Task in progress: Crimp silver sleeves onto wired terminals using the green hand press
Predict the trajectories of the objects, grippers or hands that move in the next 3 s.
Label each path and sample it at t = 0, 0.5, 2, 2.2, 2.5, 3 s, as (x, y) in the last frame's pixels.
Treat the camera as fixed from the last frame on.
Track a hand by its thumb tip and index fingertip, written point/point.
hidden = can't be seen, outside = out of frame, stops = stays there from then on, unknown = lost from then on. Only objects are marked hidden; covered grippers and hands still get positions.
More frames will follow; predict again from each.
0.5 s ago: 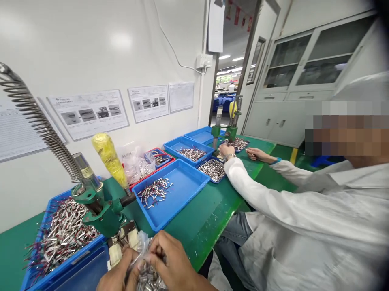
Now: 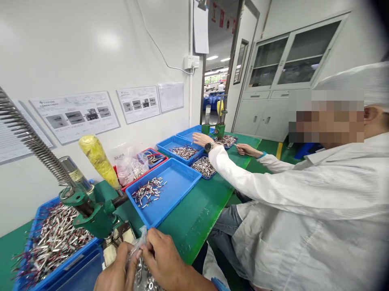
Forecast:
clear bag of silver sleeves: (143, 271) (146, 279) outside outside outside outside
left hand: (137, 252)/(134, 258) (140, 278)/(143, 280) unknown
right hand: (146, 247)/(150, 252) (143, 234)/(144, 230) outside outside outside outside

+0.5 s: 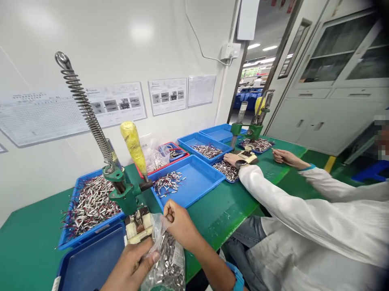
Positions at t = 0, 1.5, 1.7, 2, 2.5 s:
clear bag of silver sleeves: (165, 260) outside outside outside outside
right hand: (162, 220)/(164, 216) (77, 279)/outside (70, 254)/(72, 269) (88, 250)/(80, 252) (85, 250)/(83, 261)

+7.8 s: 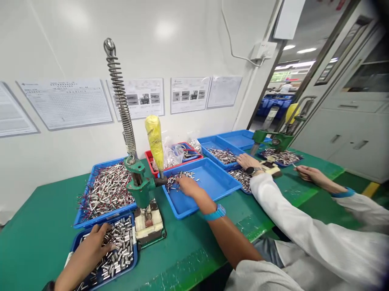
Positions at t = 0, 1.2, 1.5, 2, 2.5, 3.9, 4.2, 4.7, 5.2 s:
yellow-wrapped press lever: (155, 142) (155, 142) (155, 142) (155, 142) (155, 142) (153, 141) (169, 159) (156, 142) (156, 142)
wired terminal: (177, 180) (149, 219) (142, 218) (143, 219) (144, 219) (145, 218) (147, 217) (148, 215) (112, 192)
left hand: (112, 240)/(113, 231) (134, 204)/(135, 204) (135, 207)/(135, 207) (134, 205)/(134, 204) (140, 208)/(138, 200) (146, 214)/(147, 202) (146, 212)/(148, 204) (146, 208)/(148, 198) (119, 195)/(116, 187)
right hand: (180, 188)/(177, 184) (156, 216)/(152, 217) (149, 220)/(143, 224) (148, 219)/(142, 222) (151, 229)/(142, 230) (154, 105)/(140, 122) (176, 146)/(155, 154) (189, 197)/(189, 196) (183, 185)/(186, 188)

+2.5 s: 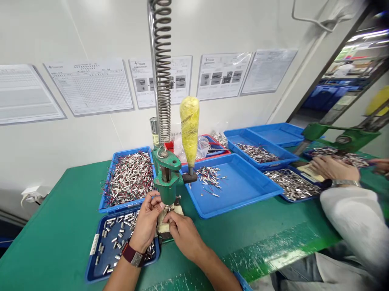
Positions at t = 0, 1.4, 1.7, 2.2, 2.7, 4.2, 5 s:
yellow-wrapped press lever: (190, 130) (188, 129) (223, 154) (190, 130) stops
wired terminal: (166, 213) (168, 214) (170, 213) (172, 211) (134, 182) hidden hidden
wired terminal: hidden hidden hidden hidden (210, 182) (167, 213) (166, 214)
left hand: (164, 203)/(160, 193) (170, 210)/(169, 197) (169, 208)/(170, 198) (170, 204)/(172, 193) (141, 187)/(138, 178) (159, 200)/(159, 199) (171, 207)/(169, 196)
right hand: (173, 224)/(164, 224) (200, 76)/(175, 102) (252, 135)/(205, 146) (213, 195)/(213, 194) (209, 182)/(212, 185) (172, 224)/(162, 225) (169, 230)/(160, 233)

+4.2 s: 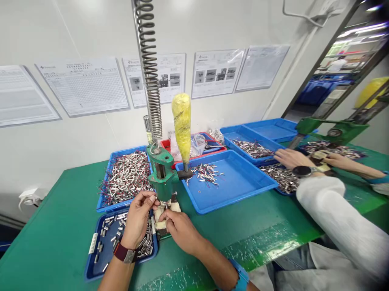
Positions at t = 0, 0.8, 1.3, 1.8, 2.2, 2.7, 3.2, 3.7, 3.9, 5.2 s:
yellow-wrapped press lever: (182, 127) (182, 127) (183, 126) (182, 127) (182, 127) (182, 127) (182, 127) (182, 127) (182, 127) (205, 169)
wired terminal: hidden hidden hidden hidden hidden (202, 168) (165, 209) (164, 210) (164, 209) (165, 213)
left hand: (155, 197)/(155, 196) (167, 204)/(165, 193) (166, 206)/(166, 196) (165, 204)/(166, 198) (140, 183)/(133, 175) (142, 215)/(146, 213) (145, 200)/(147, 199) (151, 198)/(151, 193) (158, 199)/(157, 194) (166, 206)/(166, 197)
right hand: (169, 220)/(159, 222) (166, 227)/(157, 229) (193, 82)/(173, 111) (198, 165)/(197, 169) (204, 183)/(203, 182) (202, 165)/(206, 167) (170, 209)/(165, 210) (171, 220)/(161, 222) (171, 220)/(160, 223) (226, 114)/(203, 144)

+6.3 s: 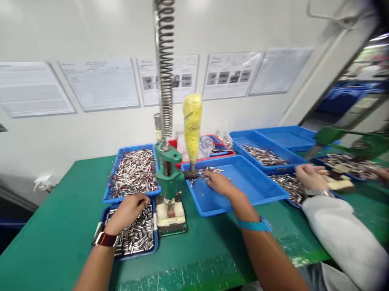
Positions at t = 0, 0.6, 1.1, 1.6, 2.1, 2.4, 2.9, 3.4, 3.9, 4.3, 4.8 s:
yellow-wrapped press lever: (192, 127) (192, 127) (192, 127) (192, 127) (192, 127) (192, 127) (192, 127) (215, 149) (191, 127) stops
wired terminal: hidden (201, 179) (202, 183) (166, 208) (167, 209) (167, 209) (166, 211) (169, 212) (171, 208) (171, 207) hidden
left hand: (147, 202)/(150, 207) (144, 210)/(148, 211) (145, 214)/(149, 214) (158, 199)/(158, 201) (162, 197)/(160, 195) (170, 200)/(167, 191) (169, 204)/(168, 192) (168, 204)/(168, 194) (169, 200)/(171, 190) (170, 202)/(173, 192) (143, 199)/(148, 200)
right hand: (209, 180)/(203, 178) (203, 180)/(201, 180) (201, 184)/(201, 181) (172, 213)/(164, 213) (172, 221)/(162, 222) (171, 223)/(162, 219) (209, 159)/(207, 154) (253, 125)/(208, 141) (217, 186)/(216, 187) (204, 191)/(206, 192) (206, 176)/(211, 177)

